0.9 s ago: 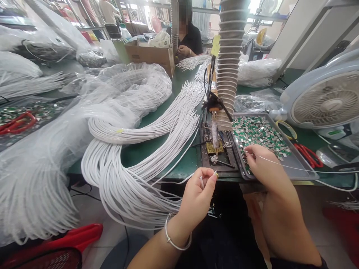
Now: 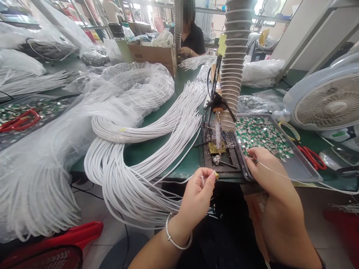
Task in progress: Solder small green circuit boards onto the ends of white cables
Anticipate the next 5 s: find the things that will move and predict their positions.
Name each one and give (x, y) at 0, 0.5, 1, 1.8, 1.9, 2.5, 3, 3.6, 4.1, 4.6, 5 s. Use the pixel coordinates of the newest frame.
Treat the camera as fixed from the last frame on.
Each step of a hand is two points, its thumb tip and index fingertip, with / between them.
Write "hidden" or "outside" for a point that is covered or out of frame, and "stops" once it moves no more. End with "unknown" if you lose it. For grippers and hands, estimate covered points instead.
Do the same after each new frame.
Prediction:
thin silver solder wire: (292, 179) (291, 180) (292, 178) (280, 206) (279, 206) (279, 199) (278, 199) (278, 202) (283, 216) (278, 201) (279, 198)
small green circuit board: hidden hidden hidden (224, 170) (224, 171) (224, 173) (224, 174) (223, 173) (220, 167) (221, 161) (222, 159)
white cable: (203, 180) (202, 181) (203, 181) (206, 180) (206, 180) (205, 182) (205, 184) (204, 182) (201, 176) (202, 171) (203, 169)
small yellow wire clip: (217, 176) (217, 176) (217, 176) (220, 169) (220, 169) (220, 172) (220, 173) (219, 172) (216, 167) (217, 161) (218, 159)
left hand: (214, 173)/(214, 178) (215, 173)/(214, 178) (214, 174)/(214, 180) (221, 173)/(218, 180) (222, 173)/(219, 180) (222, 175)/(219, 184) (222, 177)/(220, 185) (220, 176)/(218, 183) (217, 169)/(213, 176) (218, 164)/(214, 170) (219, 162)/(215, 169)
right hand: (248, 157)/(246, 155) (251, 158)/(247, 158) (250, 158)/(247, 157) (231, 171)/(228, 174) (231, 171)/(228, 173) (230, 172)/(228, 174) (230, 173)/(228, 175) (229, 174)/(225, 174) (234, 181)/(231, 171) (229, 173)/(223, 167) (229, 170)/(223, 164)

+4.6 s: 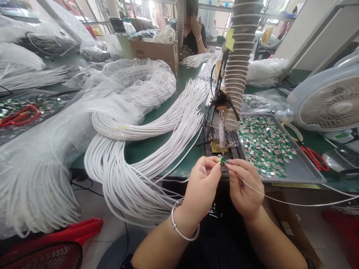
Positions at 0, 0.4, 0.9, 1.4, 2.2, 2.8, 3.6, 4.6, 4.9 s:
thin silver solder wire: (283, 203) (284, 199) (283, 199) (283, 196) (283, 196) (284, 195) (287, 204) outside (352, 167)
small green circuit board: (223, 161) (225, 158) (226, 157) (224, 160) (226, 157) (223, 160) (225, 173) (232, 182) (229, 182)
white cable: (204, 170) (206, 168) (206, 167) (205, 169) (206, 166) (205, 170) (205, 179) (209, 194) (212, 194)
small yellow wire clip: (219, 160) (221, 158) (221, 158) (220, 160) (221, 157) (219, 160) (222, 171) (226, 179) (228, 176)
left hand: (220, 164)/(216, 170) (222, 162)/(218, 168) (224, 160)/(218, 167) (222, 162)/(216, 169) (223, 159)/(217, 166) (220, 162)/(216, 168) (222, 171)/(222, 176) (228, 185)/(225, 192) (230, 185)/(226, 186)
right hand: (231, 172)/(226, 166) (232, 170)/(226, 164) (232, 169)/(226, 163) (232, 171)/(226, 165) (231, 167)/(226, 162) (232, 171)/(226, 165) (231, 176)/(228, 176) (313, 147)/(320, 155) (303, 153)/(313, 156)

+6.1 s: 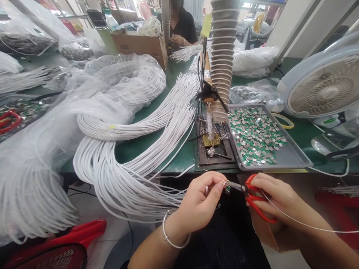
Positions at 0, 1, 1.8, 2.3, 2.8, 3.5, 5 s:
thin silver solder wire: (303, 223) (296, 234) (296, 227) (326, 215) (319, 212) (309, 207) (273, 185)
red-handled scissors: (251, 194) (244, 197) (246, 199) (275, 186) (301, 133) (295, 142) (295, 142)
small green circuit board: (228, 189) (225, 189) (225, 189) (224, 184) (222, 182) (214, 166) (213, 161)
white cable: (206, 190) (206, 190) (205, 194) (205, 192) (202, 187) (195, 175) (194, 170)
small yellow wire clip: (226, 184) (230, 194) (229, 197) (226, 191) (221, 189) (215, 171) (214, 167)
left hand: (224, 184)/(227, 190) (222, 182)/(225, 191) (222, 183)/(225, 195) (222, 180)/(222, 189) (221, 178)/(214, 186) (215, 172)/(209, 175) (213, 165)/(208, 170)
right hand: (250, 196)/(248, 192) (239, 200)/(242, 200) (242, 204)/(243, 201) (268, 183)/(266, 178) (301, 133)/(304, 137) (261, 173)/(254, 160) (229, 169)/(223, 165)

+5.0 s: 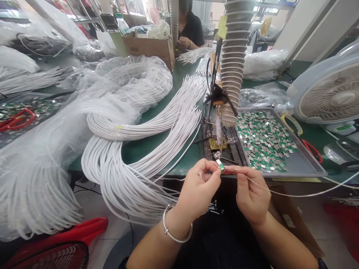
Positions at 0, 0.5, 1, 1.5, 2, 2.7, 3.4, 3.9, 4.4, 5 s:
thin silver solder wire: (286, 195) (285, 189) (285, 189) (283, 184) (282, 184) (282, 184) (283, 184) (284, 185) (288, 192) (317, 174)
small green circuit board: (220, 165) (221, 164) (220, 159) (219, 152) (219, 149) (219, 153) (219, 151) (219, 151) (221, 163) hidden
white cable: (201, 174) (201, 171) (201, 164) (201, 157) (201, 155) (201, 159) (202, 156) (201, 158) (202, 170) hidden
small yellow wire clip: (222, 172) (223, 171) (222, 165) (221, 158) (222, 157) (221, 159) (222, 158) (222, 159) (221, 169) (226, 196)
left hand: (220, 170)/(216, 175) (220, 168)/(216, 172) (220, 163)/(215, 168) (219, 155)/(214, 161) (219, 154)/(214, 159) (219, 156)/(215, 162) (219, 155)/(215, 160) (219, 155)/(214, 161) (219, 165)/(217, 171) (223, 192)/(230, 197)
right hand: (237, 175)/(232, 171) (232, 174)/(227, 173) (230, 170)/(223, 169) (229, 164)/(222, 161) (228, 162)/(223, 159) (228, 165)/(222, 161) (228, 162)/(222, 159) (228, 163)/(222, 160) (233, 170)/(227, 165) (264, 151)/(258, 149)

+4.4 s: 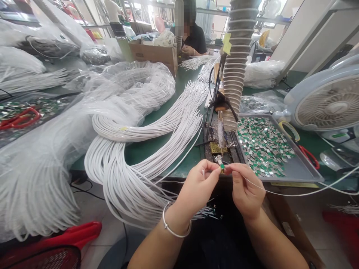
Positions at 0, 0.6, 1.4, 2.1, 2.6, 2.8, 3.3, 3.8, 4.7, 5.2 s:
thin silver solder wire: (286, 195) (314, 179) (307, 191) (287, 204) (284, 210) (284, 210) (287, 211) (289, 215) (288, 202) (283, 195)
small green circuit board: hidden hidden hidden (228, 173) (227, 173) (227, 173) (227, 175) (223, 172) (224, 163) (224, 158)
white cable: hidden hidden (212, 175) (205, 187) (206, 187) (206, 188) (207, 188) (205, 180) (206, 171) (205, 167)
small yellow wire clip: (222, 172) (226, 199) (219, 180) (223, 176) (223, 173) (223, 172) (223, 173) (219, 170) (220, 161) (220, 158)
left hand: (219, 168)/(217, 174) (224, 195)/(230, 200) (218, 174)/(217, 178) (223, 175)/(219, 179) (222, 177)/(220, 184) (224, 177)/(222, 184) (223, 178)/(221, 186) (220, 172)/(216, 180) (219, 165)/(217, 171) (220, 161)/(218, 167)
right hand: (233, 173)/(228, 168) (263, 156)/(258, 154) (258, 158)/(250, 156) (232, 175)/(230, 173) (233, 176)/(230, 174) (231, 176)/(230, 174) (231, 178)/(229, 177) (235, 181)/(227, 170) (234, 176)/(227, 171) (232, 169)/(225, 165)

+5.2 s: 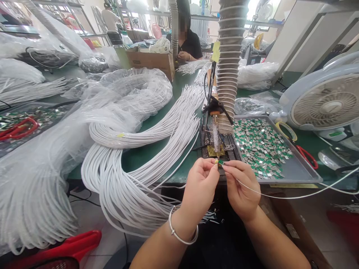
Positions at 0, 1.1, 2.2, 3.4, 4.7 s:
thin silver solder wire: (280, 198) (277, 198) (277, 198) (290, 210) (281, 195)
white cable: (203, 172) (202, 171) (202, 172) (206, 182) (206, 172)
small yellow wire clip: (217, 161) (216, 161) (217, 162) (220, 174) (219, 164)
left hand: (217, 165)/(215, 171) (217, 164)/(215, 171) (217, 165)/(215, 172) (218, 175)/(216, 179) (217, 164)/(216, 167)
right hand: (229, 173)/(222, 169) (227, 172)/(221, 168) (227, 172)/(221, 167) (234, 177)/(231, 163) (228, 171)/(222, 167)

